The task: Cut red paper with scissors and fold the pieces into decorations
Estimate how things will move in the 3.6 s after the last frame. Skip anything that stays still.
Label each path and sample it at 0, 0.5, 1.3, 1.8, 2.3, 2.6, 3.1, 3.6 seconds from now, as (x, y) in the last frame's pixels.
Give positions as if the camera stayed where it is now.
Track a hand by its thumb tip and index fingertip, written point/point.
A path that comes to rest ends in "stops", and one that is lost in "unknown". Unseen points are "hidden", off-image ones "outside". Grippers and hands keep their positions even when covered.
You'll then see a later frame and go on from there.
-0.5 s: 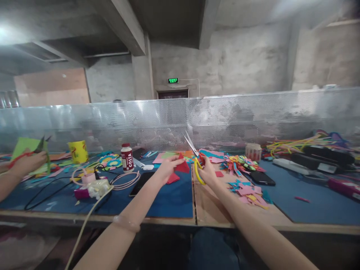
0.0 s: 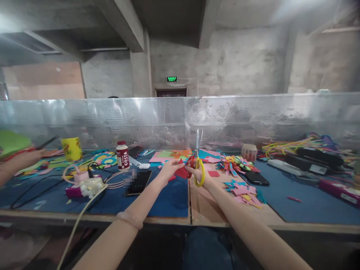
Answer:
scissors with yellow and red handles: (197, 160) (196, 160) (193, 164) (193, 160) (192, 155) (197, 162) (192, 165) (192, 165)
folded red paper piece: (182, 172) (182, 172) (177, 161) (197, 170) (195, 165) (184, 146) (183, 143) (186, 145)
left hand: (186, 165)/(185, 163) (184, 164)/(182, 166) (176, 160)/(176, 161) (193, 168)/(191, 170) (190, 161)/(187, 162) (179, 145)/(177, 148) (180, 144)/(178, 145) (184, 146)/(182, 148)

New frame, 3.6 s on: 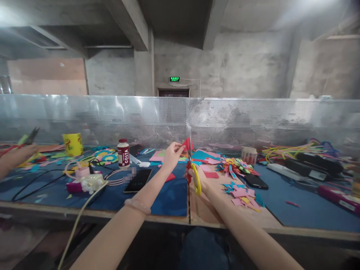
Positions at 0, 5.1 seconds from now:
scissors with yellow and red handles: (192, 166) (229, 159)
right hand: (187, 170)/(186, 168) (222, 156)/(219, 161)

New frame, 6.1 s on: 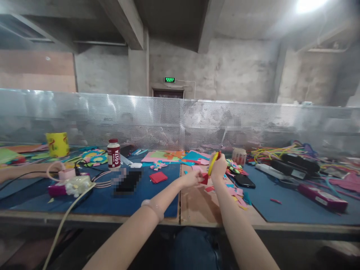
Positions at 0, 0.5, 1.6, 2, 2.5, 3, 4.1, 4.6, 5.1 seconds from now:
scissors with yellow and red handles: (216, 157) (206, 157) (184, 180) (185, 183) stops
folded red paper piece: (205, 178) (182, 156) (177, 161) (181, 170) (180, 169) (183, 171) (178, 169) (177, 168) (180, 171)
left hand: (204, 180)/(202, 180) (185, 159)/(182, 159) (177, 163)/(178, 160) (179, 168)/(181, 167) (179, 169)/(180, 167) (182, 173)/(183, 169) (177, 165)/(175, 171) (179, 167)/(180, 169) (182, 174)/(185, 169)
right hand: (214, 153)/(215, 156) (201, 159)/(206, 159) (186, 174)/(188, 179) (184, 163)/(184, 170) (183, 167)/(182, 168) (186, 170)/(185, 170) (185, 168)/(183, 168) (182, 173)/(180, 171) (181, 171)/(181, 172)

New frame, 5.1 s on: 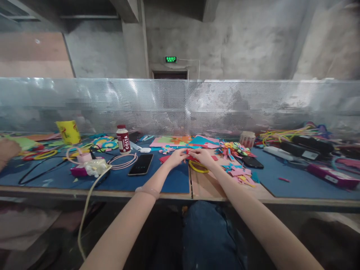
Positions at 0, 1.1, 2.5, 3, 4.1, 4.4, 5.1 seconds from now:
left hand: (190, 156)/(193, 152) (191, 155)/(190, 154) (189, 153)/(188, 153) (188, 152)/(188, 153) (187, 150)/(187, 150) (187, 150)/(186, 149) (187, 152)/(187, 153)

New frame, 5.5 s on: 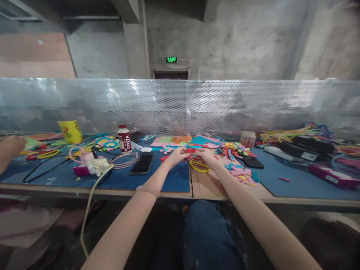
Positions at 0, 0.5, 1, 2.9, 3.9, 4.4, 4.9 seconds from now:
left hand: (192, 155)/(189, 154) (192, 154)/(189, 153) (192, 155)/(188, 153) (189, 148)/(189, 151) (187, 150)/(186, 150) (186, 146)/(188, 155) (190, 153)/(190, 156)

